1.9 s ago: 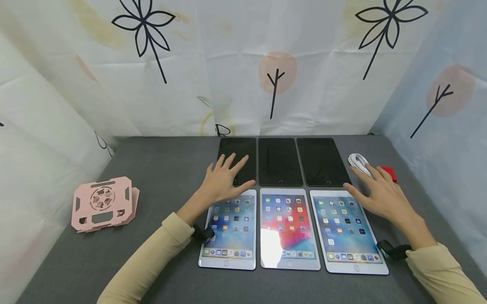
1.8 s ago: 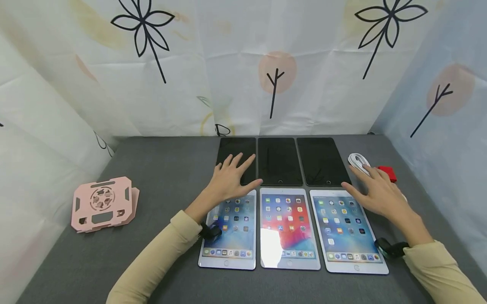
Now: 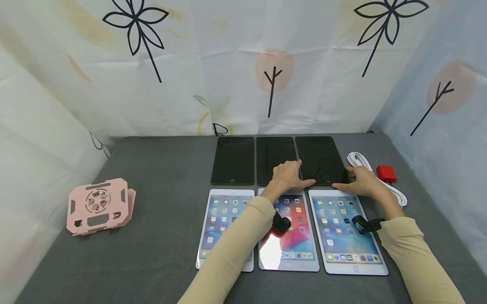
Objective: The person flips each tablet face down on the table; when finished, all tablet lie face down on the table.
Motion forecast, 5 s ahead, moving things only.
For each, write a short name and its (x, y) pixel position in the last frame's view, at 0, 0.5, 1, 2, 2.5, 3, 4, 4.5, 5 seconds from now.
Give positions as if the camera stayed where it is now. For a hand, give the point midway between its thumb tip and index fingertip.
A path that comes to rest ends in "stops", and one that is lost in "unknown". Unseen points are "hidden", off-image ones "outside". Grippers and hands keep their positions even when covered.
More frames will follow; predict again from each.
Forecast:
space gray tablet: (321, 160) (321, 159) (320, 159) (323, 152) (326, 150) (331, 149) (325, 147) (321, 147) (315, 147)
left hand: (308, 171) (308, 172) (309, 174) (309, 171) (314, 172) (323, 174) (322, 152) (326, 148) (321, 149)
right hand: (341, 176) (342, 176) (342, 176) (339, 165) (342, 161) (345, 160) (334, 158) (326, 162) (316, 174)

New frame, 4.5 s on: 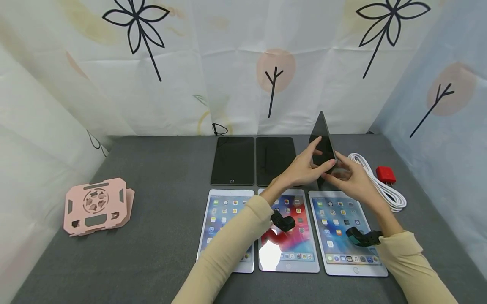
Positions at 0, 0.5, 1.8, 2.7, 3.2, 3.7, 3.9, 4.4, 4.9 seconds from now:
space gray tablet: (322, 148) (316, 148) (312, 151) (319, 155) (323, 157) stops
left hand: (327, 149) (322, 150) (312, 151) (310, 159) (313, 166) (311, 169) (311, 172) (312, 180) (312, 179)
right hand: (327, 163) (316, 175) (319, 174) (333, 175) (341, 175) stops

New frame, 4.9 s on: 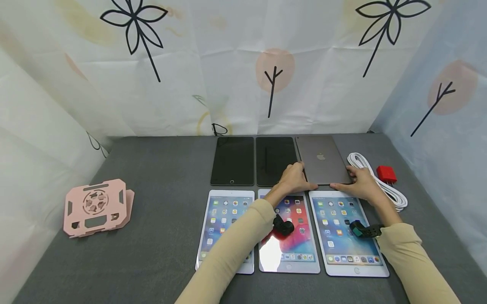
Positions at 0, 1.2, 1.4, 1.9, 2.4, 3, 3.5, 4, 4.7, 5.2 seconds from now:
space gray tablet: (277, 161) (277, 161) (277, 161) (277, 161) (277, 161) (277, 161) (279, 157) (284, 154) (295, 150) (300, 149)
left hand: (312, 179) (291, 166) (279, 168) (259, 169) (261, 173) (261, 173) (261, 172) (267, 173) (282, 173) (289, 173)
right hand: (342, 176) (308, 171) (303, 172) (296, 175) (294, 176) (294, 176) (292, 170) (296, 165) (306, 159) (309, 157)

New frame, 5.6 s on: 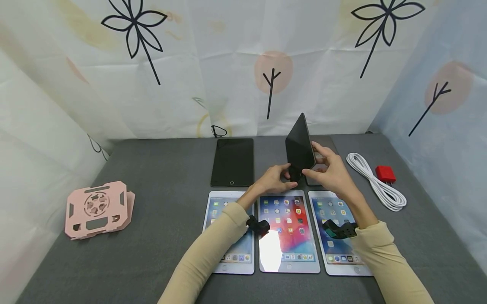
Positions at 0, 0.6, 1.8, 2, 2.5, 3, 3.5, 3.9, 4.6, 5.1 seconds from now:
space gray tablet: (300, 149) (298, 149) (290, 148) (289, 148) (283, 149) (278, 152) (274, 155) (276, 157) stops
left hand: (293, 174) (294, 169) (292, 153) (289, 153) (282, 153) (271, 156) (263, 160) (262, 165) (264, 169) (261, 172)
right hand: (307, 156) (304, 155) (291, 171) (289, 172) (287, 174) (286, 177) (290, 173) (292, 171) (292, 174) (292, 177)

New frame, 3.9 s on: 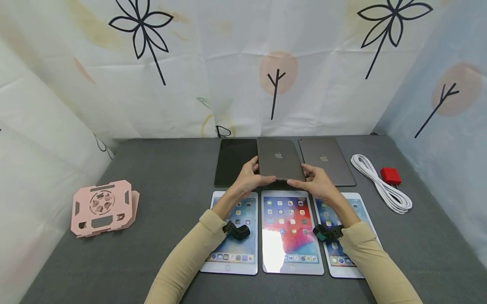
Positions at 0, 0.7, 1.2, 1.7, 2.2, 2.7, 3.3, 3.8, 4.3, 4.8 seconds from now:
left hand: (266, 166) (268, 170) (265, 173) (266, 174) (266, 175) (266, 175) (265, 175) (255, 175) (231, 173) (219, 172)
right hand: (296, 172) (296, 175) (296, 178) (296, 178) (296, 178) (297, 178) (295, 178) (280, 176) (267, 174) (254, 176)

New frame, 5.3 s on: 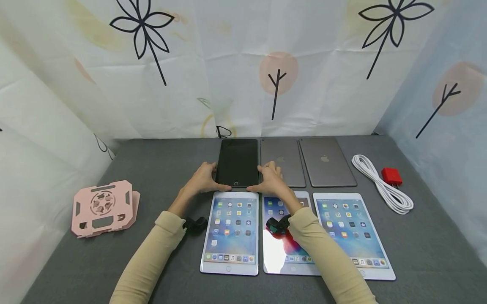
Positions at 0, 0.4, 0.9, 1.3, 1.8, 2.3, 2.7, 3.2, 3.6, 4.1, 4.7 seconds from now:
space gray tablet: (237, 163) (237, 162) (236, 162) (240, 161) (251, 156) (264, 153) (266, 152) (266, 151) (262, 150) (257, 150) (249, 152)
left hand: (222, 177) (225, 179) (221, 171) (222, 173) (235, 172) (251, 174) (257, 175) (259, 176) (258, 175) (251, 150) (245, 151)
right hand: (252, 177) (252, 176) (252, 176) (256, 172) (263, 166) (273, 158) (273, 155) (274, 154) (266, 154) (258, 155) (250, 173)

